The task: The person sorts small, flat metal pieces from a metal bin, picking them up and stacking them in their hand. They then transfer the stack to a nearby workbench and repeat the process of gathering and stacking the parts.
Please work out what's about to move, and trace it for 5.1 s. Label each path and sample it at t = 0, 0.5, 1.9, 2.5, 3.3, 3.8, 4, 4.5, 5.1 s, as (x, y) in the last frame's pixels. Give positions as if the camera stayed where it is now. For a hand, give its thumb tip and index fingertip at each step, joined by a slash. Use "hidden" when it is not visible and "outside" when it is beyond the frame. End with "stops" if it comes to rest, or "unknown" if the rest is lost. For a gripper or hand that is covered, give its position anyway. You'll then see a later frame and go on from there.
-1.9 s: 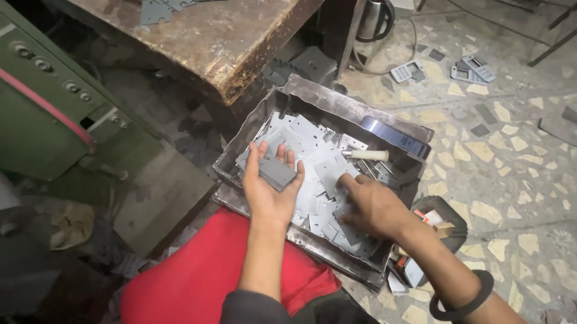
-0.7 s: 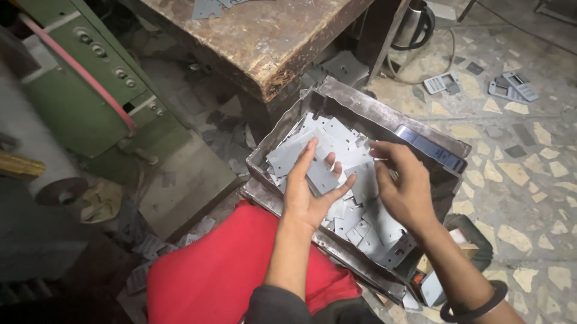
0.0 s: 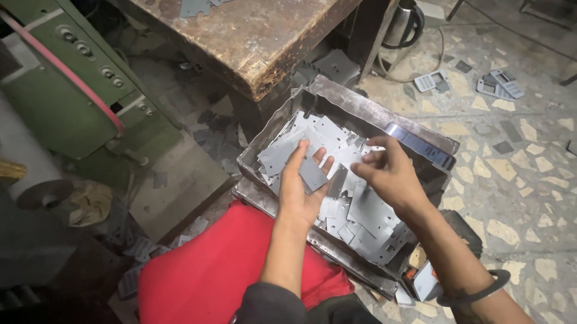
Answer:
stack of flat grey metal plates: (311, 175) (310, 169) (305, 170) (319, 185) (301, 179) (303, 173) (295, 167) (292, 175) (290, 178)
flat grey metal plate: (361, 171) (341, 179) hidden hidden hidden hidden hidden hidden hidden
flat grey metal plate: hidden hidden (367, 181) (320, 179) hidden hidden hidden hidden hidden
flat grey metal plate: hidden hidden hidden hidden (348, 153) (309, 164) (299, 159) hidden hidden
left hand: (301, 145)/(307, 141) (292, 140)/(309, 137) (285, 144)/(299, 142) (302, 155)/(320, 141) (284, 155)/(298, 147) (301, 168)/(299, 136) (289, 163)/(288, 133) (284, 153)/(282, 139) (278, 154)/(278, 142)
right hand: (353, 168)/(367, 145) (353, 182)/(351, 174) (381, 166)/(387, 164) (352, 186)/(337, 179) (366, 154)/(363, 148) (362, 149)/(359, 135) (329, 195)/(343, 149) (339, 166)/(350, 164) (350, 163)/(360, 152)

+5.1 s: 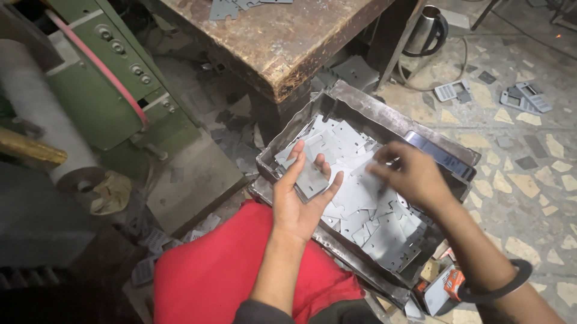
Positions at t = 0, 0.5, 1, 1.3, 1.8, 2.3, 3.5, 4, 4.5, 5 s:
stack of flat grey metal plates: (310, 180) (311, 180) (315, 179) (311, 177) (304, 175) (305, 175) (304, 175) (306, 179) (322, 185) (324, 183)
flat grey metal plate: hidden (359, 191) (345, 156) (311, 175) hidden hidden hidden hidden hidden hidden
flat grey metal plate: hidden hidden hidden hidden hidden hidden (362, 190) (361, 166) (323, 185) hidden
left hand: (300, 156)/(300, 144) (300, 158)/(301, 143) (299, 155)/(304, 142) (303, 160)/(300, 145) (294, 155)/(291, 139) (294, 154)/(292, 138) (287, 153)/(292, 141) (280, 152)/(297, 151) (304, 159)/(312, 147) (320, 168)/(312, 156)
right hand: (370, 169)/(380, 159) (364, 209)/(351, 173) (355, 155)/(362, 152) (354, 151)/(349, 156) (347, 191)/(355, 179) (339, 229)/(327, 183) (349, 195)/(361, 184) (362, 173)/(369, 173) (356, 169)/(358, 159) (366, 207)/(392, 170)

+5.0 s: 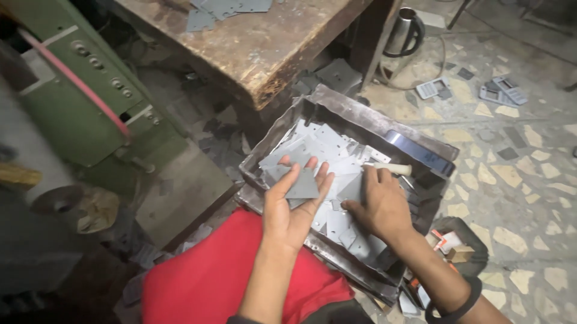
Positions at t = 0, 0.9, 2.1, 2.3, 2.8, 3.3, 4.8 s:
stack of flat grey metal plates: (301, 184) (335, 208) (316, 190) (314, 192) (322, 193) stops
flat grey metal plate: (352, 188) (338, 199) hidden hidden hidden hidden hidden
flat grey metal plate: hidden hidden (373, 224) (368, 219) (365, 168) (324, 190) hidden
left hand: (295, 171)/(288, 159) (313, 173)/(347, 174) (300, 167)/(308, 157) (301, 169)/(307, 158) (309, 170)/(317, 158) (314, 175)/(314, 166) (319, 177)/(320, 165)
right hand: (346, 206)/(369, 168) (346, 171)/(332, 171) (369, 223)/(372, 211) (376, 196)/(377, 195) (384, 182)/(393, 174) (368, 195)/(368, 178) (377, 164)/(387, 146)

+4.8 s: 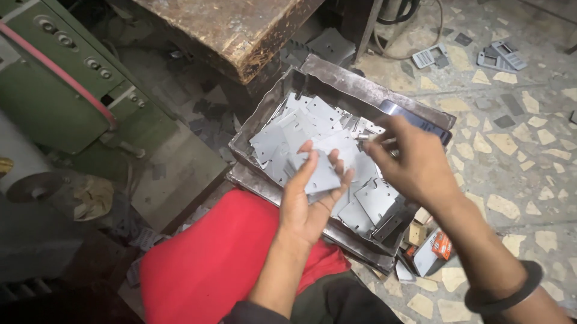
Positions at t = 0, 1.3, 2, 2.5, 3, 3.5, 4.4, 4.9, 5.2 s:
stack of flat grey metal plates: (316, 174) (310, 176) (314, 184) (307, 179) (308, 178) (313, 180) (320, 189) (325, 193) (325, 192)
flat grey metal plate: hidden (357, 214) (337, 161) (309, 178) hidden hidden hidden hidden hidden
flat grey metal plate: hidden hidden hidden (365, 194) (363, 151) (314, 180) (321, 187) hidden hidden
left hand: (310, 155)/(311, 143) (298, 151)/(305, 134) (289, 153)/(314, 146) (309, 162)/(302, 144) (292, 157)/(305, 143) (303, 162)/(312, 148) (305, 164)/(325, 152) (293, 156)/(336, 156) (304, 160)/(339, 156)
right hand: (370, 139)/(381, 120) (369, 227)/(344, 198) (363, 168)/(365, 165) (364, 183)/(363, 148) (384, 148)/(393, 134) (365, 159)/(370, 146) (333, 178)/(340, 164) (332, 227)/(303, 156) (320, 225)/(312, 140)

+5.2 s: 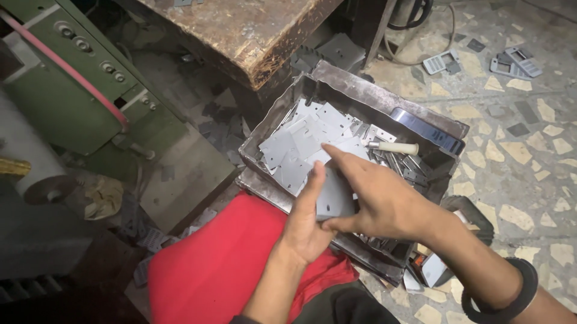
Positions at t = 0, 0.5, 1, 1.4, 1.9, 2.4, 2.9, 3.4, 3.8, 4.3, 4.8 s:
stack of flat grey metal plates: (334, 196) (302, 185) (288, 186) (286, 187) (288, 189) (314, 188) (300, 186) (316, 192) (304, 185) (297, 186) (299, 189)
flat grey metal plate: hidden (379, 175) (378, 169) (370, 183) (367, 186) (316, 180) (302, 183) hidden hidden hidden hidden
flat grey metal plate: hidden hidden hidden hidden hidden hidden (360, 176) (325, 170) (306, 180) hidden hidden
flat grey metal plate: hidden hidden hidden hidden hidden hidden hidden (372, 222) (372, 222) (369, 226) (373, 181)
left hand: (313, 164)/(348, 160) (282, 159)/(292, 159) (268, 160)/(277, 159) (269, 160)/(276, 158) (272, 167)/(279, 163) (281, 163)/(309, 157) (291, 166)/(295, 156) (284, 163)/(312, 152) (305, 179)/(301, 147) (287, 173)/(290, 150) (290, 177)/(291, 155)
right hand: (328, 230)/(321, 144) (349, 186)/(371, 154) (392, 149)/(400, 141) (401, 224)/(395, 217) (361, 189)/(384, 161) (350, 182)/(354, 175) (358, 190)/(380, 163) (350, 178)/(348, 166) (358, 186)/(349, 164) (377, 229)/(366, 193) (379, 175)/(391, 178)

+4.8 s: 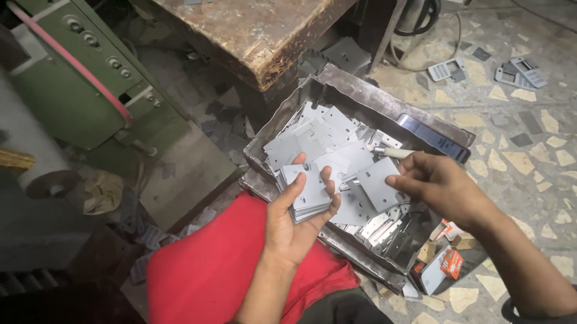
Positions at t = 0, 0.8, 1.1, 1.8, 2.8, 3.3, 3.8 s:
stack of flat grey metal plates: (307, 190) (320, 195) (311, 191) (318, 194) (301, 189) (314, 196) (293, 188)
flat grey metal plate: (382, 184) (323, 194) hidden hidden hidden hidden hidden
flat grey metal plate: hidden hidden (369, 192) (348, 177) hidden hidden hidden
flat grey metal plate: hidden hidden hidden hidden (368, 170) (319, 186) (294, 184)
left hand: (299, 178)/(300, 156) (315, 186)/(323, 159) (290, 171)/(298, 158) (300, 175)/(311, 159) (293, 172)/(293, 161) (295, 173)/(310, 156) (267, 172)/(282, 155)
right hand: (389, 179)/(400, 183) (372, 167)/(357, 150) (365, 210)/(378, 177) (353, 171)/(359, 160) (375, 164)/(375, 153) (328, 169)/(320, 156) (334, 186)/(349, 165)

